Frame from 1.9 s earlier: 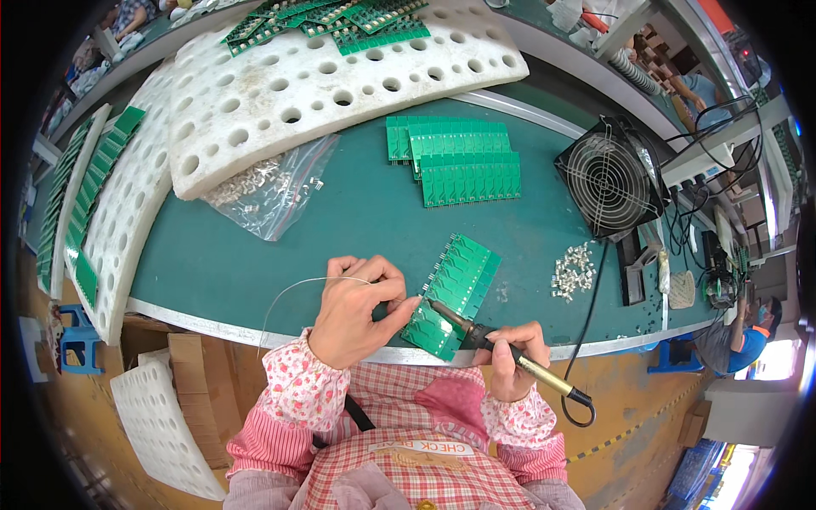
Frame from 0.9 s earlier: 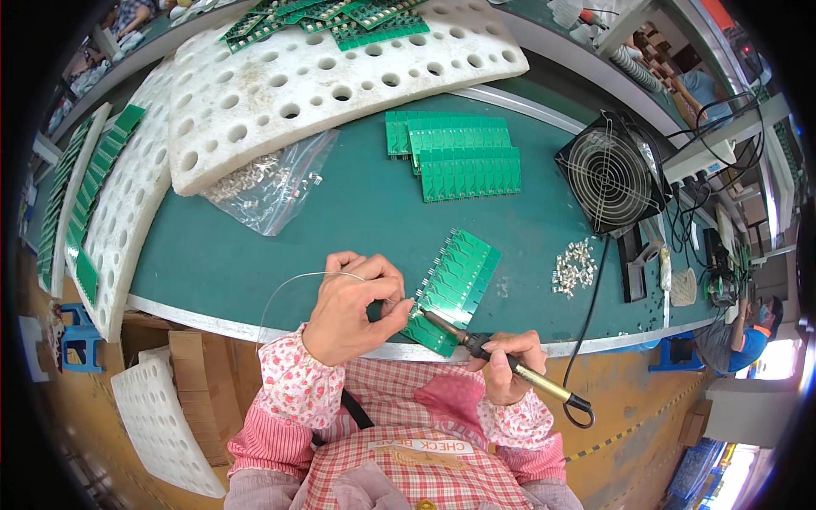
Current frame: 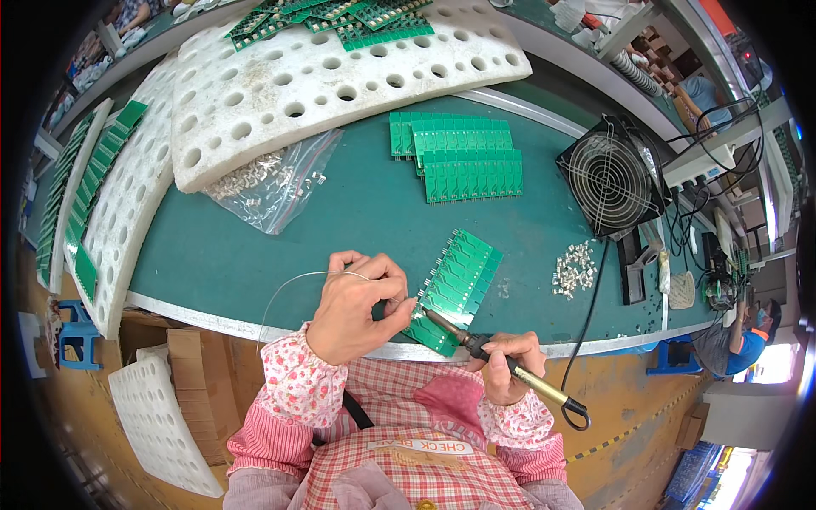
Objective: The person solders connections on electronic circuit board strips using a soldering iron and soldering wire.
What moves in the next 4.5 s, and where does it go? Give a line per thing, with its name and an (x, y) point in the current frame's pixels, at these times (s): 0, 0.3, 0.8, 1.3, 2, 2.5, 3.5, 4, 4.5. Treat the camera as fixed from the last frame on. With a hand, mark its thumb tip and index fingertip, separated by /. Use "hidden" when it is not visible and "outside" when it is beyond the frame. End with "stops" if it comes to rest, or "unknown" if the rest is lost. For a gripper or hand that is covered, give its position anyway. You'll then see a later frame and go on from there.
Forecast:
thin silver solder wire: (316, 272) (315, 272) (316, 272) (315, 274) (313, 284) (315, 285) (317, 288) (318, 287) (315, 298)
left hand: (405, 304)/(387, 312) (406, 305)/(386, 312) (409, 305)/(390, 311) (408, 304)/(388, 307) (398, 316)/(387, 315) (398, 319)/(382, 320) (404, 319)/(393, 315) (401, 318)/(390, 314) (391, 329)/(384, 327)

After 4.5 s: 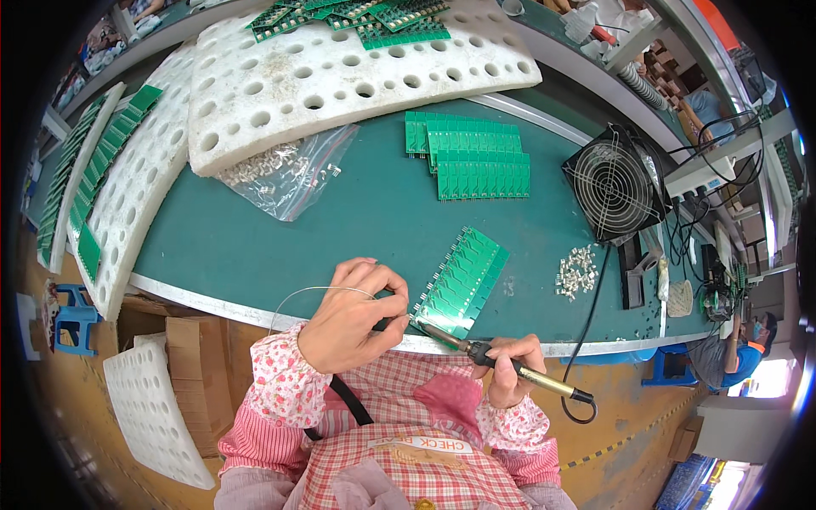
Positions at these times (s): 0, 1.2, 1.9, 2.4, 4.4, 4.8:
soldering iron with gold and black handle: (500, 362) (500, 361) (496, 363) (530, 365) (543, 299) (535, 299)
thin silver solder wire: (324, 287) (328, 291) (328, 292) (326, 295) (339, 251) (341, 245)
left hand: (398, 321)/(392, 319) (403, 323)/(398, 320) (403, 322)/(397, 317) (394, 318)/(392, 311) (381, 295)/(385, 284) (381, 291)/(384, 281)
right hand: (496, 356)/(496, 352) (496, 355)/(496, 351) (489, 356)/(491, 352) (528, 364)/(528, 356) (519, 295)/(537, 287) (511, 293)/(530, 285)

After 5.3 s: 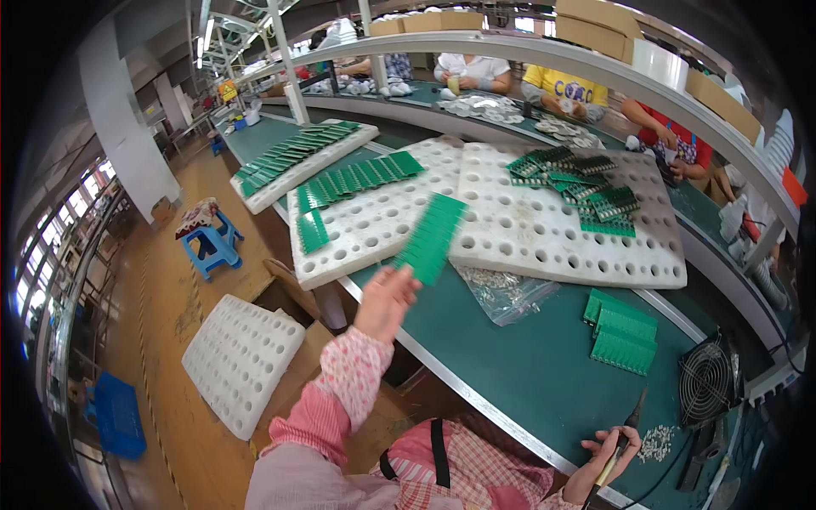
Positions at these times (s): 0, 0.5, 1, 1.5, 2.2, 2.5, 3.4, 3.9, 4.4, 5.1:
soldering iron with gold and black handle: (617, 450) (618, 447) (608, 452) (611, 444) (600, 467) (586, 447) (633, 427) (628, 419) (625, 419) (621, 423)
thin silver solder wire: hidden hidden hidden (577, 300) (581, 319) (580, 318) (538, 330) stops
green circuit board strip: (431, 238) (329, 222) (312, 225) (326, 226) stops
green circuit board strip: (622, 352) (622, 352) (622, 352) (627, 348) (575, 406) (577, 408) stops
left hand: (406, 267)/(404, 267) (330, 230)/(328, 233) (312, 233)/(313, 235) (606, 332)/(595, 322) (611, 367)/(611, 367) (610, 369)/(609, 366) (567, 375)/(552, 373) stops
right hand: (618, 432)/(623, 425) (617, 430)/(621, 426) (606, 434)/(611, 429) (605, 435)/(611, 430) (589, 447)/(608, 442) (568, 439)/(590, 428) (633, 415)/(630, 417) (631, 407)/(625, 414) (628, 407)/(623, 413) (621, 412)/(619, 417)

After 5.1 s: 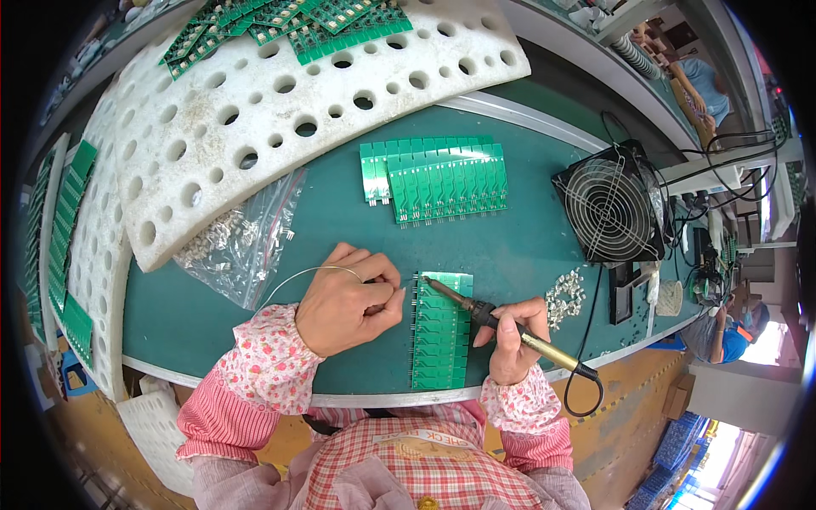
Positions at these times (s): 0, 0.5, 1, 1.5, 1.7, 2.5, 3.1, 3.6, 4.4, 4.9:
soldering iron with gold and black handle: (507, 325) (511, 320) (516, 323) (511, 331) (509, 331) (510, 329) (508, 330) (513, 341) stops
thin silver solder wire: (314, 268) (318, 266) (308, 268) (317, 280) (319, 281) (319, 279) (323, 278) (319, 292) stops
left hand: (392, 297)/(374, 307) (399, 292)/(378, 302) (392, 294)/(375, 305) (395, 305)/(380, 315) (396, 306)/(380, 316) (399, 306)/(378, 315) (400, 302)/(382, 312) (399, 315)/(381, 321) stops
right hand: (501, 314)/(500, 312) (503, 307)/(501, 305) (504, 309)/(503, 307) (503, 316)/(501, 316) (501, 316)/(498, 316) (507, 316)/(501, 314) (500, 317)/(496, 314) (508, 329)/(504, 326) (501, 328)/(497, 327) (499, 330)/(497, 328)

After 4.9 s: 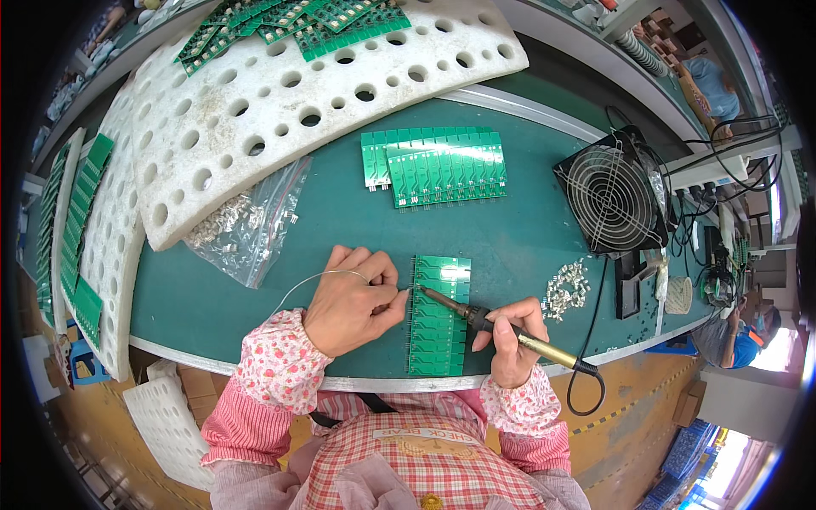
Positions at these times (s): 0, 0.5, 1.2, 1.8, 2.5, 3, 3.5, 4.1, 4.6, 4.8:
soldering iron with gold and black handle: (506, 330) (505, 328) (515, 328) (508, 335) (505, 336) (510, 335) (505, 335) (527, 335) (486, 344) (480, 354)
thin silver solder wire: (324, 272) (325, 271) (320, 272) (323, 274) (323, 276) (325, 275) (328, 276) (336, 336) (361, 357) (365, 362)
green circuit board strip: (440, 315) (440, 315) (440, 315) (440, 315) (440, 315) (440, 315) (440, 315) (439, 317) (444, 293) (443, 291)
left hand: (400, 298)/(382, 307) (404, 298)/(386, 304) (397, 297)/(380, 306) (399, 306)/(379, 313) (402, 309)/(383, 314) (401, 308)/(385, 313) (405, 307)/(387, 311) (418, 372)/(387, 344) (428, 372)/(412, 361) (438, 375)/(422, 367)
right hand: (497, 317)/(496, 316) (497, 313)/(495, 313) (513, 314)/(506, 312) (503, 321)/(500, 321) (498, 323)/(496, 323) (505, 322)/(501, 321) (498, 318)/(495, 321) (528, 324)/(523, 323) (459, 355)/(461, 338) (456, 364)/(459, 355)

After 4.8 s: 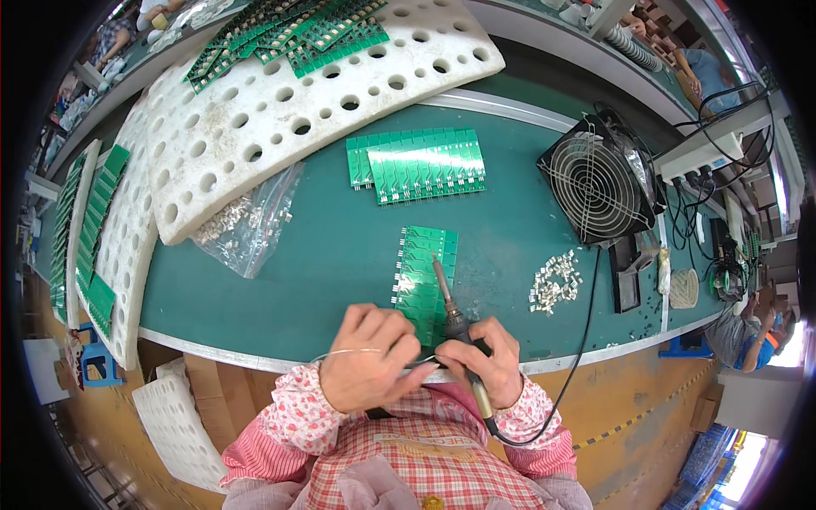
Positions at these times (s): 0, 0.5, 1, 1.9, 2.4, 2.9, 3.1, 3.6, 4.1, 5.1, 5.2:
soldering iron with gold and black handle: (464, 347) (512, 330) (498, 331) (488, 322) (489, 327) (488, 327) (488, 326) (484, 326) (487, 324) (495, 340) (493, 340)
thin silver solder wire: (351, 351) (300, 306) (303, 298) stops
left hand: (423, 367)/(405, 357) (375, 306)/(363, 314) (376, 300)/(362, 311) (380, 297)/(366, 310) (384, 297)/(370, 307) (388, 295)/(375, 305) (383, 294)/(373, 304) (385, 294)/(375, 303) (385, 291)/(377, 299) (379, 303)/(370, 311) (382, 304)/(370, 313)
right hand: (443, 358)/(441, 346) (479, 329)/(486, 317) (483, 321)/(490, 316) (477, 315)/(483, 310) (473, 318)/(480, 313) (472, 318)/(480, 314) (470, 319)/(478, 313) (467, 318)/(475, 311) (468, 318)/(477, 310) (490, 326)/(491, 323) (482, 328)/(485, 325)

